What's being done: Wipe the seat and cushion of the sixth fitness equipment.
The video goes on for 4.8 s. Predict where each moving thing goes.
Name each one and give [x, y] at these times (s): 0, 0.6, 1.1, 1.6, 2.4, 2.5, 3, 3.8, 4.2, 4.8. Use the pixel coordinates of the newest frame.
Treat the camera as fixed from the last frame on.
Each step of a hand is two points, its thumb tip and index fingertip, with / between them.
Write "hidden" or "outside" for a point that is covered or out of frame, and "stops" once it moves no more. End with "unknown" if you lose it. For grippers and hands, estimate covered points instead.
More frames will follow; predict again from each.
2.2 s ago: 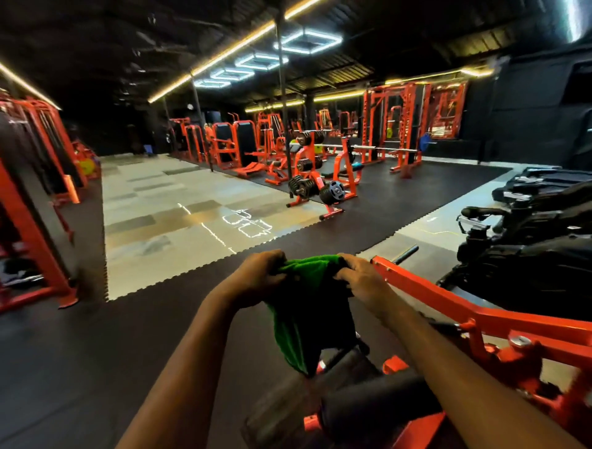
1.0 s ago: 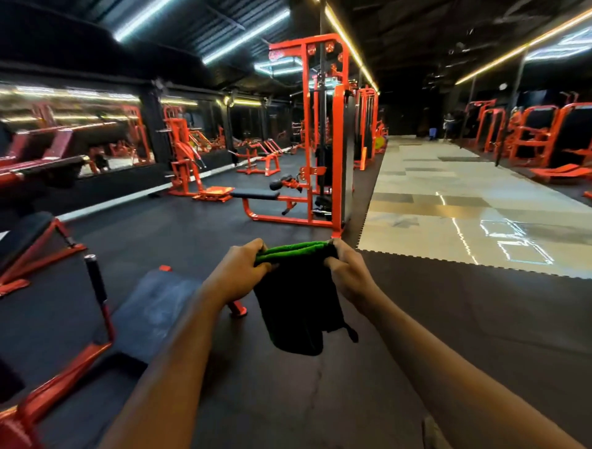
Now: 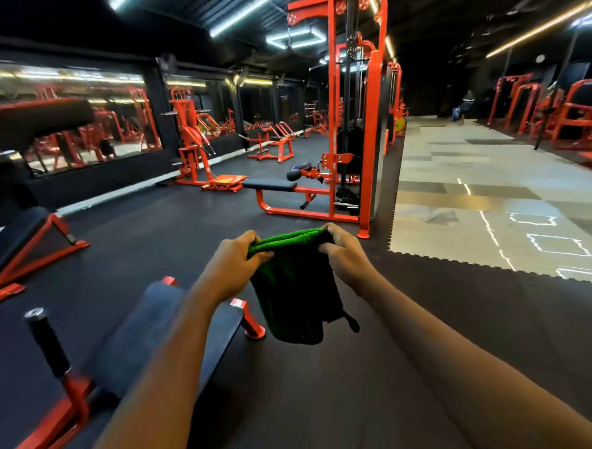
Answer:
green and black towel: [295, 283] [247, 204] [253, 187] [266, 167] [239, 156] [237, 154] [222, 148] [205, 143] [205, 140] [212, 136]
left hand: [269, 247]/[259, 250] [231, 185]/[225, 187] [242, 173]/[238, 174] [255, 156]/[252, 157] [230, 148]/[227, 149] [229, 146]/[226, 148] [213, 141]/[211, 142] [199, 137]/[198, 137] [201, 133]/[199, 135] [209, 130]/[207, 131]
right hand: [320, 246]/[316, 241] [261, 185]/[258, 182] [265, 174]/[266, 173] [273, 156]/[272, 155] [243, 148]/[243, 147] [241, 147]/[241, 145] [224, 141]/[224, 141] [207, 137]/[208, 138] [208, 134]/[209, 134] [216, 131]/[216, 131]

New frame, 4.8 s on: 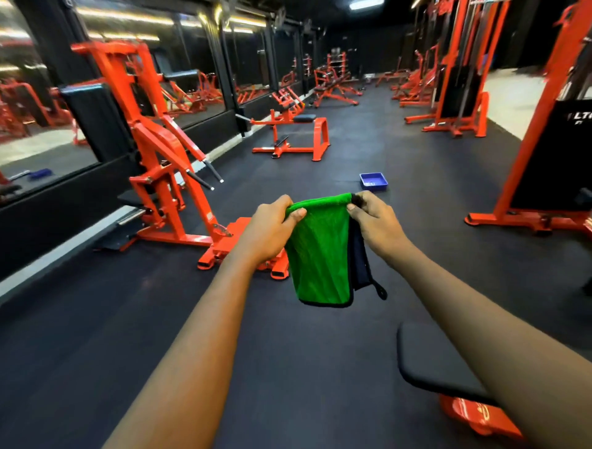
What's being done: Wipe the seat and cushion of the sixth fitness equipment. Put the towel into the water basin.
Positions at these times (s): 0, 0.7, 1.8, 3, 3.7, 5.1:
green and black towel: [326, 248] [335, 158] [358, 112] [379, 91] [379, 99] [373, 174]
left hand: [302, 207]/[292, 217] [323, 137]/[316, 144] [349, 102]/[348, 101] [373, 85]/[372, 84] [375, 95]/[374, 95] [369, 172]/[368, 173]
right hand: [349, 205]/[349, 211] [348, 136]/[349, 142] [368, 98]/[368, 101] [386, 82]/[385, 84] [386, 94]/[385, 96] [377, 173]/[378, 174]

